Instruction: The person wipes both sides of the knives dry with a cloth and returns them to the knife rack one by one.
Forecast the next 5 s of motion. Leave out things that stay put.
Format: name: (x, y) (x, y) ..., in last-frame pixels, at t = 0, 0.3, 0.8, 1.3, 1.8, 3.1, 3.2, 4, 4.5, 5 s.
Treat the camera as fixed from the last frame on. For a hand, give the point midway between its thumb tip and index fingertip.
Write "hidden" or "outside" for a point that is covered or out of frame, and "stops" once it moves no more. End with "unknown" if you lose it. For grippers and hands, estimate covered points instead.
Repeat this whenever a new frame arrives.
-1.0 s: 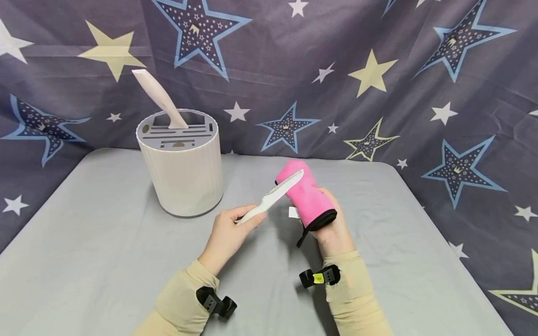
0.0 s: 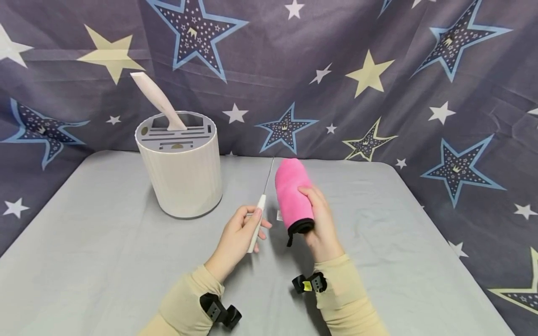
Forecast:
pink cloth with black trim: (294, 195) (283, 200) (270, 209) (266, 216) (269, 230) (283, 203) (282, 203) (275, 223) (276, 226) (281, 222)
white-handled knife with steel blade: (261, 203) (263, 203) (256, 203) (249, 198) (250, 193) (270, 204) (269, 203) (256, 190) stops
left hand: (257, 211) (258, 211) (254, 212) (247, 204) (248, 199) (268, 211) (267, 210) (254, 197) (248, 193) (256, 199)
right hand: (291, 184) (281, 187) (266, 194) (258, 204) (262, 214) (278, 188) (277, 188) (268, 209) (270, 209) (274, 205)

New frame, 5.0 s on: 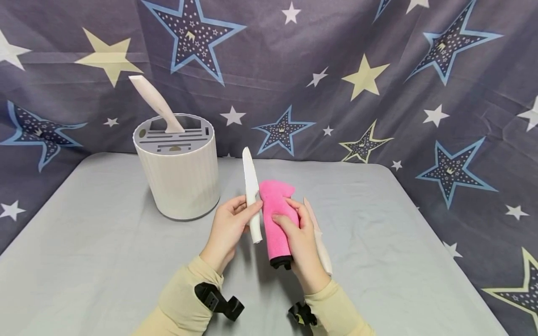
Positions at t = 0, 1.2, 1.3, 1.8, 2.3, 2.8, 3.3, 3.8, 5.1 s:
pink cloth with black trim: (278, 223) (279, 222) (279, 223) (279, 215) (283, 208) (280, 212) (276, 221) (276, 230) (286, 226)
white-handled knife with steel blade: (251, 193) (260, 199) (260, 199) (264, 204) (270, 209) (267, 208) (261, 205) (257, 203) (255, 192)
left hand: (254, 201) (255, 204) (255, 205) (259, 209) (264, 215) (261, 214) (255, 210) (251, 206) (249, 199)
right hand: (271, 207) (272, 206) (272, 205) (273, 199) (278, 193) (275, 199) (271, 207) (270, 215) (281, 210)

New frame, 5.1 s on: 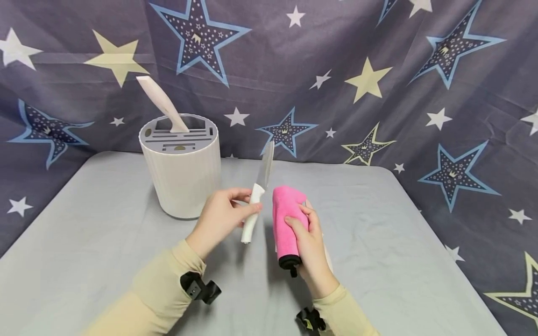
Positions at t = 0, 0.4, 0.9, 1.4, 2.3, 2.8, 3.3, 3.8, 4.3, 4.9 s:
pink cloth with black trim: (288, 226) (293, 225) (297, 225) (302, 222) (302, 222) (303, 223) (307, 222) (310, 221) (320, 214) (332, 207)
white-handled knife with steel blade: (257, 192) (239, 164) (206, 126) (168, 103) (158, 108) (162, 106) (165, 104) (162, 100) (175, 113) (175, 113)
left hand: (252, 198) (231, 171) (194, 131) (143, 99) (136, 101) (169, 124) (183, 133) (181, 134) (202, 139) (249, 184)
right hand: (283, 210) (288, 210) (293, 210) (298, 207) (299, 207) (299, 207) (303, 207) (306, 207) (318, 200) (333, 194)

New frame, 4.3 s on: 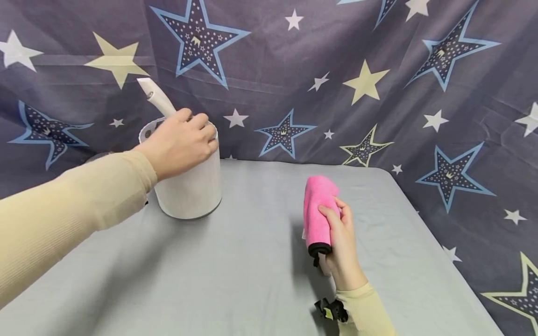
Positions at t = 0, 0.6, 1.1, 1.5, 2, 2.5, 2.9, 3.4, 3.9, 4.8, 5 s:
pink cloth with black trim: (319, 215) (331, 208) (333, 209) (334, 209) (336, 207) (337, 207) (336, 208) (335, 209) (332, 209) (337, 207) (337, 206)
knife with pale pink blade: (322, 260) (322, 260) (322, 260) (322, 260) (320, 234) (321, 237) (323, 242) (323, 243) (317, 243) (304, 227) (299, 222)
left hand: (202, 141) (249, 186) (288, 227) (304, 242) (315, 253) (316, 258) (318, 260) (316, 267) (312, 270) (295, 251) (288, 246)
right hand: (317, 201) (331, 195) (333, 195) (333, 195) (336, 194) (337, 194) (335, 194) (334, 195) (332, 195) (337, 194) (337, 193)

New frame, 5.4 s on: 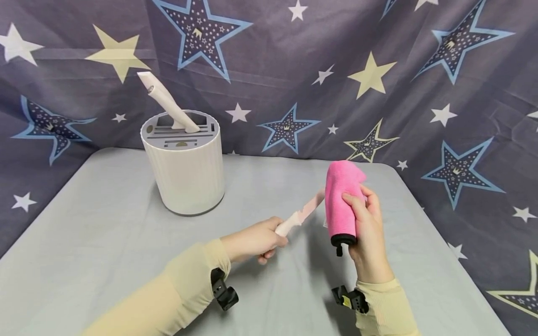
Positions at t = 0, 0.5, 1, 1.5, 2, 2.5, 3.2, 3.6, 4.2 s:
pink cloth with black trim: (342, 203) (332, 203) (322, 205) (301, 211) (295, 214) (295, 212) (304, 201) (309, 197) (296, 205)
knife with pale pink blade: (295, 219) (284, 206) (276, 198) (270, 204) (271, 210) (270, 210) (269, 209) stops
left hand: (282, 237) (271, 215) (260, 203) (256, 210) (259, 216) (258, 218) (253, 219) stops
right hand: (341, 188) (331, 188) (315, 190) (291, 201) (284, 210) (285, 208) (294, 196) (299, 192) (285, 200)

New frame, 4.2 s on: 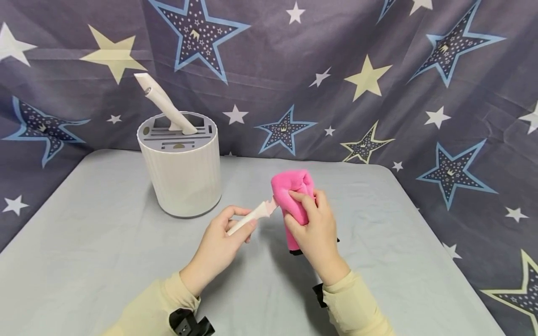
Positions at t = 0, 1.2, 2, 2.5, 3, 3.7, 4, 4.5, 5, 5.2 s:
pink cloth with black trim: (294, 206) (292, 206) (307, 200) (295, 207) (283, 215) (298, 205) (304, 201) (317, 195) (307, 202) (299, 205)
right hand: (283, 202) (283, 202) (297, 196) (284, 203) (272, 211) (287, 200) (294, 196) (311, 184) (304, 187) (295, 193)

